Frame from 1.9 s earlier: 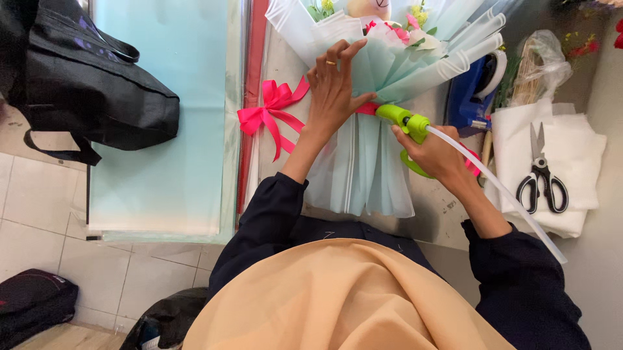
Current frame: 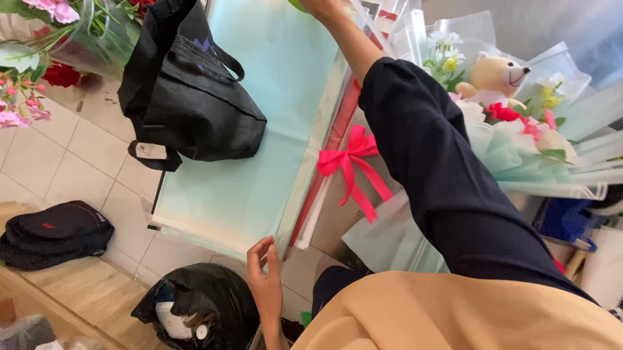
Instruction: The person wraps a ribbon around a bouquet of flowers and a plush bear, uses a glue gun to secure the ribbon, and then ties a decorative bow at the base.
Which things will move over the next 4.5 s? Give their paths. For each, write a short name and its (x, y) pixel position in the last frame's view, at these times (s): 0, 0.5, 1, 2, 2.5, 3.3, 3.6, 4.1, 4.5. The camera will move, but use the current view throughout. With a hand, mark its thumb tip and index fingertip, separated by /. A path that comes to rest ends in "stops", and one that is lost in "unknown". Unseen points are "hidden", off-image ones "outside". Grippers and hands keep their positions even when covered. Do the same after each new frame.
pink ribbon bow: (349, 156) (349, 156) (349, 156) (464, 247) outside (489, 320) outside (474, 330) (452, 307)
left hand: (271, 250)/(272, 239) (274, 250)/(275, 239) (304, 226)/(303, 218) (471, 274)/(461, 254) outside/(577, 331) (501, 348)/(506, 313) outside/(515, 321) outside/(505, 306) (479, 334)/(483, 291)

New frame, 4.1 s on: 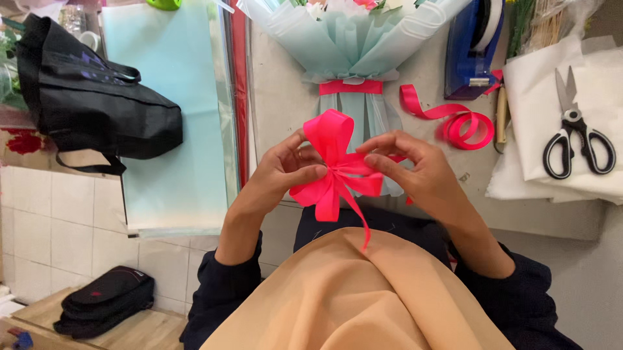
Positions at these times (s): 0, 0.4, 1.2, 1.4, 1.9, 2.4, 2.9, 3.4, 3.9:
pink ribbon bow: (333, 169) (324, 165) (321, 160) (322, 160) (317, 161) (326, 162) (321, 151) (348, 153) (341, 155)
left hand: (327, 170)/(332, 131) (323, 164)/(331, 136) (317, 153)/(317, 128) (320, 156)/(320, 127) (321, 162)/(313, 135) (318, 146)/(317, 134) (314, 147)/(313, 134) (305, 138)/(317, 101) (336, 156)/(336, 157)
right hand: (369, 157)/(362, 151) (365, 162)/(360, 153) (329, 174)/(333, 162) (337, 158)/(345, 168) (335, 183)/(340, 174) (330, 173)/(333, 171) (319, 216)/(323, 144) (358, 138)/(353, 140) (413, 121)/(417, 117)

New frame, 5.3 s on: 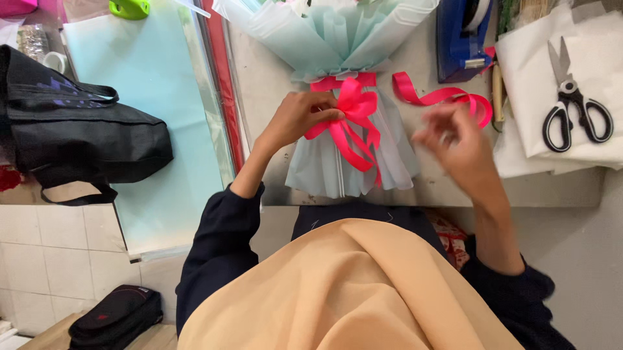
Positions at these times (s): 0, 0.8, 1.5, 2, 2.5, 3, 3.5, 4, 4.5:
pink ribbon bow: (347, 112) (343, 89) (345, 81) (342, 80) (340, 77) (339, 75) (340, 75) (336, 79) (335, 78)
left hand: (344, 115)/(339, 111) (321, 86)/(289, 71) (344, 82)/(275, 63) (344, 76)/(279, 59) (341, 71)/(283, 58) (341, 67)/(287, 60) (309, 87)/(273, 75) (315, 119)/(323, 136) (324, 135)/(311, 144)
right hand: (405, 138)/(419, 117) (347, 85)/(360, 85) (347, 75)/(367, 76) (339, 76)/(372, 75) (342, 70)/(372, 69) (339, 68)/(372, 68) (377, 76)/(399, 75) (333, 130)/(348, 135) (339, 112)/(351, 105)

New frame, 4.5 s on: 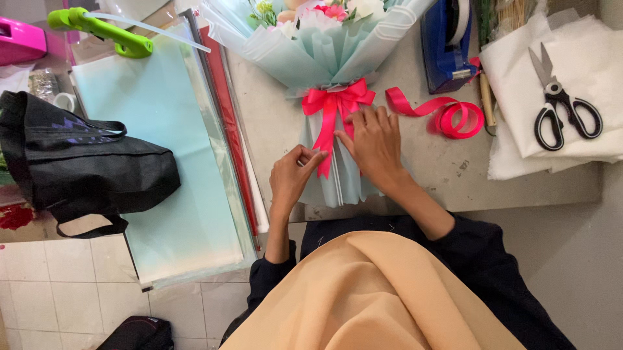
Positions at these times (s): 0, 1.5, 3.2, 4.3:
pink ribbon bow: (334, 99) (334, 98) (335, 76) (345, 96)
wrapped flower bouquet with plush bear: (327, 58) (326, 55) outside (336, 51)
left hand: (327, 153)/(315, 163) (337, 91)/(272, 77) (262, 35)/(263, 38) (325, 108)/(326, 97)
right hand: (340, 130)/(351, 123) (334, 92)/(378, 71) (355, 30)/(416, 3) (375, 90)/(378, 86)

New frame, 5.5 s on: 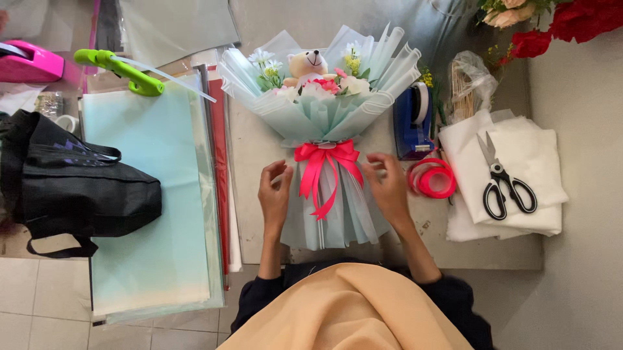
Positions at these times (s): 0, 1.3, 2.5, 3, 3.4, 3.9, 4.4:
left hand: (293, 166)/(284, 160) (319, 151)/(275, 142) (242, 165)/(258, 147) (242, 160)/(262, 145) (247, 159)/(264, 144) (250, 157)/(266, 143) (252, 158)/(266, 143)
right hand: (363, 164)/(369, 159) (324, 147)/(360, 135) (398, 143)/(373, 134) (405, 145)/(375, 134) (405, 145)/(376, 133) (401, 145)/(374, 133) (397, 145)/(372, 133)

